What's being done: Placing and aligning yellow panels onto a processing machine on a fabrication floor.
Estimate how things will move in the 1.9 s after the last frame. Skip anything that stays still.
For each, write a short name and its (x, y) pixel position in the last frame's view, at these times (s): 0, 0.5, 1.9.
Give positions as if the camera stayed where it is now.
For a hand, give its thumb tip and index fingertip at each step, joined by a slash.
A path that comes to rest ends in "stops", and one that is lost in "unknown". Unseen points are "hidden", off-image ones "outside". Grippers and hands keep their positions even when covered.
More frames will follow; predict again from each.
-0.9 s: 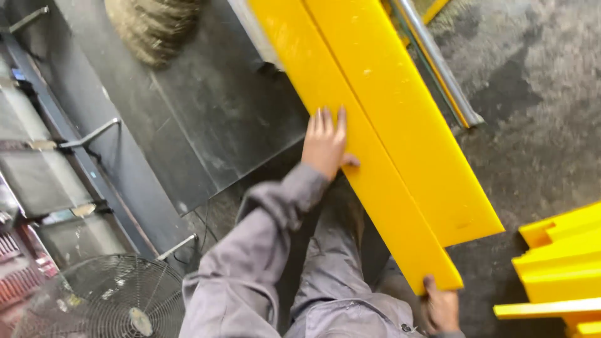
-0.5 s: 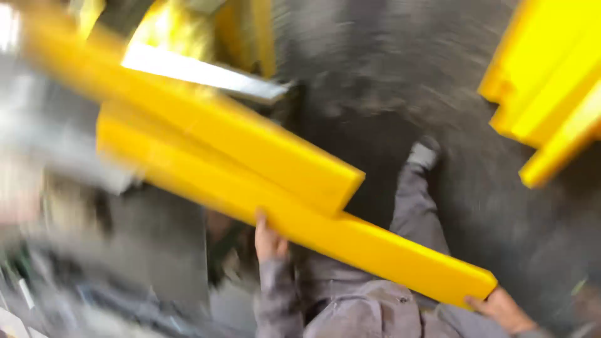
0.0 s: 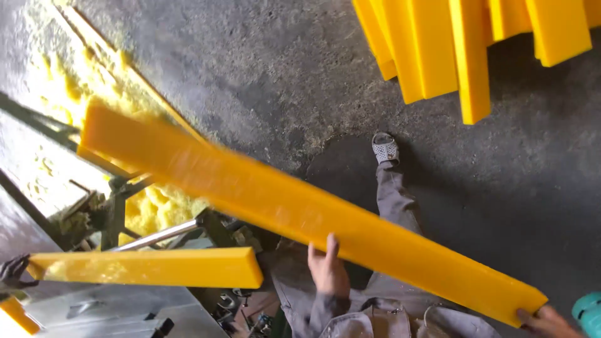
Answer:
long yellow panel: (305, 214) (426, 99) hidden
left hand: (331, 241)/(326, 235) (421, 81)/(408, 90) (327, 263)/(321, 260)

